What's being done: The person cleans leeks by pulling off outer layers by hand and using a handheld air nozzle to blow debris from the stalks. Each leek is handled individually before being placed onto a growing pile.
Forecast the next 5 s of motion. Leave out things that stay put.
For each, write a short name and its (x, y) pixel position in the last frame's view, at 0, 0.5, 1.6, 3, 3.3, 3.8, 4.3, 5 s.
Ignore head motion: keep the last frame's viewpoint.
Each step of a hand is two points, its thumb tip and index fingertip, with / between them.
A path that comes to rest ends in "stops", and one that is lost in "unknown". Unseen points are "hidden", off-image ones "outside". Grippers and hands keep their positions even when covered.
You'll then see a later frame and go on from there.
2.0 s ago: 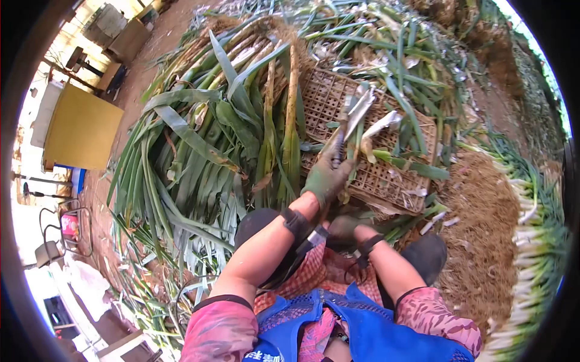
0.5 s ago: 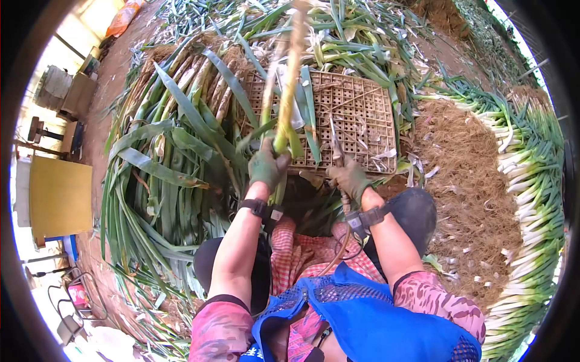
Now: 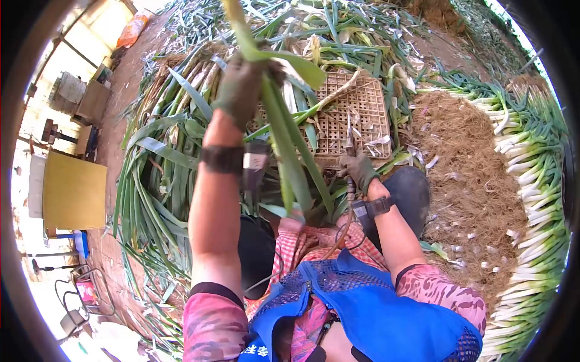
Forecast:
air nozzle with hose: (351, 148) (349, 146) (314, 158) (302, 112) (312, 147) (310, 124) (301, 105) (331, 127)
leek: (256, 62) (302, 118) (294, 131) (301, 131) (296, 128) (304, 131) (305, 129) (322, 126)
left hand: (269, 61)/(269, 55) (310, 128)/(311, 128) (298, 142)/(304, 145) (315, 154)/(308, 155) (305, 145)/(298, 143) (315, 147)/(311, 144) (316, 150)/(312, 147) (335, 152)/(335, 146)
right hand: (340, 157)/(341, 157) (341, 164)/(343, 159) (316, 174)/(323, 165) (302, 125)/(310, 127) (316, 158)/(324, 156) (312, 137)/(320, 137) (300, 118)/(308, 116) (322, 139)/(322, 137)

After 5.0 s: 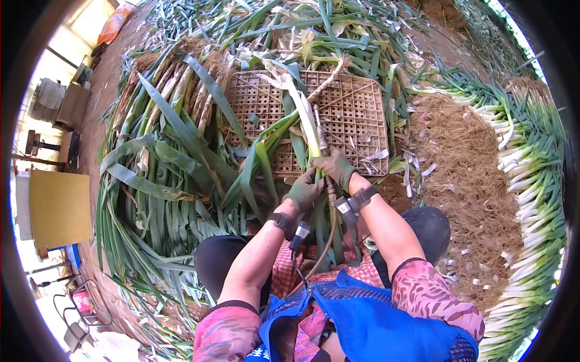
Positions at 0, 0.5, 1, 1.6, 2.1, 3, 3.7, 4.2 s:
air nozzle with hose: (324, 145) (392, 111) (334, 176) (320, 172) (320, 126) (321, 121) (356, 130) (411, 128)
leek: (314, 147) (384, 132) (361, 136) (361, 136) (361, 136) (361, 136) (358, 120) (406, 109)
leek: (292, 118) (295, 138) (312, 145) (303, 145) (305, 148) (308, 143) (344, 147) (402, 123)
left hand: (328, 178)/(328, 168) (288, 168)/(275, 161) (312, 168)/(309, 168) (303, 161)/(302, 165) (304, 165)/(307, 168) (299, 166)/(310, 174) (344, 191)/(342, 186) (211, 116)/(199, 112)
right hand: (313, 161)/(313, 156) (377, 130)/(384, 124) (325, 195)/(333, 192) (319, 192)/(325, 188) (314, 140)/(327, 141) (317, 130)/(331, 130) (346, 140)/(367, 133) (395, 134)/(416, 128)

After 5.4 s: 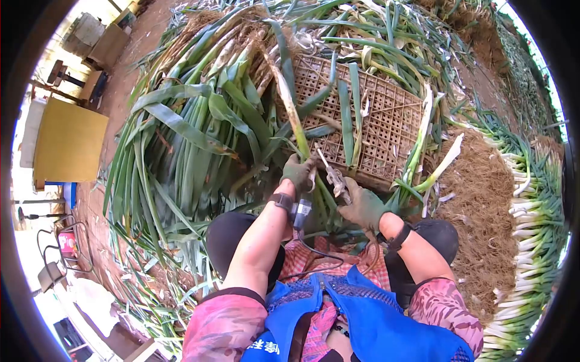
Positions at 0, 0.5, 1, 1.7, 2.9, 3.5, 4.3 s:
air nozzle with hose: (336, 181) (336, 196) (312, 150) (283, 107) (330, 102) (380, 129) (347, 136)
leek: (299, 136) (305, 143) (294, 135) (299, 150) (340, 160) (378, 169) (378, 169)
left hand: (314, 158)/(311, 157) (313, 166)/(309, 157) (292, 149)/(299, 155) (289, 159)/(302, 160) (338, 190)/(331, 184) (209, 91)/(193, 93) (215, 59)/(198, 63)
right hand: (340, 209)/(346, 180) (342, 223)/(345, 193) (315, 172)/(322, 148) (284, 128)/(298, 110) (323, 120)/(330, 113) (368, 134)/(371, 130) (337, 134)/(343, 123)

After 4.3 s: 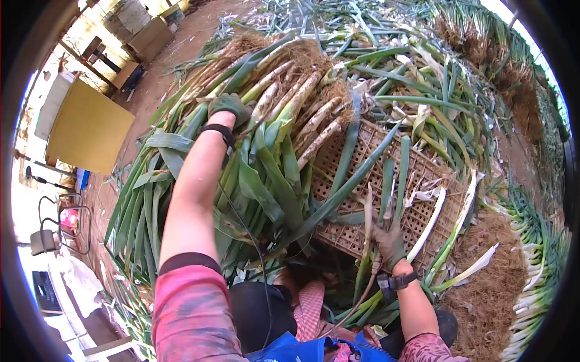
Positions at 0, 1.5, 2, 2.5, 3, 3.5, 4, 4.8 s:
air nozzle with hose: (382, 231) (383, 306) (393, 305) (382, 328) (369, 339) (373, 310) (393, 284) (422, 257)
leek: hidden (340, 222) hidden (369, 288) (372, 273) (369, 287) (368, 292) (372, 301)
left hand: (252, 105)/(232, 102) (310, 234)/(303, 216) unknown
right hand: (373, 227)/(382, 214) (368, 316)/(371, 317) (376, 320)/(382, 312) (365, 350)/(379, 330) outside/(370, 342) (359, 328)/(372, 313) (377, 299)/(385, 293) (402, 271)/(407, 269)

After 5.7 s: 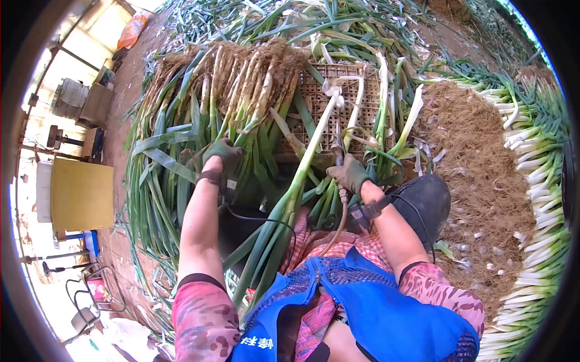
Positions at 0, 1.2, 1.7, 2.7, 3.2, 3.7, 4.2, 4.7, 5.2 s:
air nozzle with hose: (339, 152) (322, 172) (316, 174) (337, 128) (343, 121) (343, 114) (344, 118) (303, 162) (319, 164)
leek: (237, 140) (319, 127) (320, 124) (314, 125) (318, 131) (316, 137) (324, 150) (321, 137) (321, 137)
left hand: (245, 155)/(231, 148) (295, 137)/(278, 141) (296, 129)/(279, 136) (276, 153)/(274, 145) (277, 170)/(271, 167) (280, 182)/(281, 176) (302, 187)/(301, 186) (279, 168)/(268, 160) (286, 167)/(277, 159)
right hand: (331, 170)/(343, 166) (317, 198)/(327, 187) (307, 202)/(319, 183) (327, 143)/(334, 144) (330, 132)/(343, 132) (331, 128)/(344, 125) (337, 131)/(349, 125) (305, 184)/(318, 170) (315, 187)/(328, 172)

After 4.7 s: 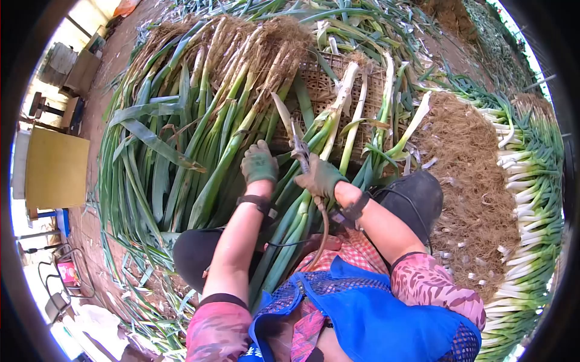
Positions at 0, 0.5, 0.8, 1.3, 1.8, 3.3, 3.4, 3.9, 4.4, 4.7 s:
air nozzle with hose: (301, 152) (317, 156) (314, 156) (320, 149) (323, 151) (320, 157) (322, 148) (313, 162) (319, 129) (322, 118)
leek: (269, 127) (269, 127) (272, 131) (305, 127) (297, 121) (305, 124) (307, 126) (299, 122) (299, 127) (298, 129)
left hand: (272, 155)/(259, 145) (279, 155)/(270, 145) (275, 168)/(262, 150) (300, 152)/(296, 138) (292, 141)/(291, 144) (307, 147)/(287, 145) (309, 148)/(290, 145) (301, 143)/(291, 139) (301, 148)/(290, 146) (298, 148)/(290, 148)
right hand: (302, 176)/(315, 162) (311, 181)/(324, 166) (309, 181)/(321, 166) (309, 174)/(323, 159) (314, 177)/(327, 160) (318, 182)/(330, 161) (316, 174)/(329, 157) (310, 192)/(320, 177) (312, 150)/(323, 142) (319, 134)/(327, 127)

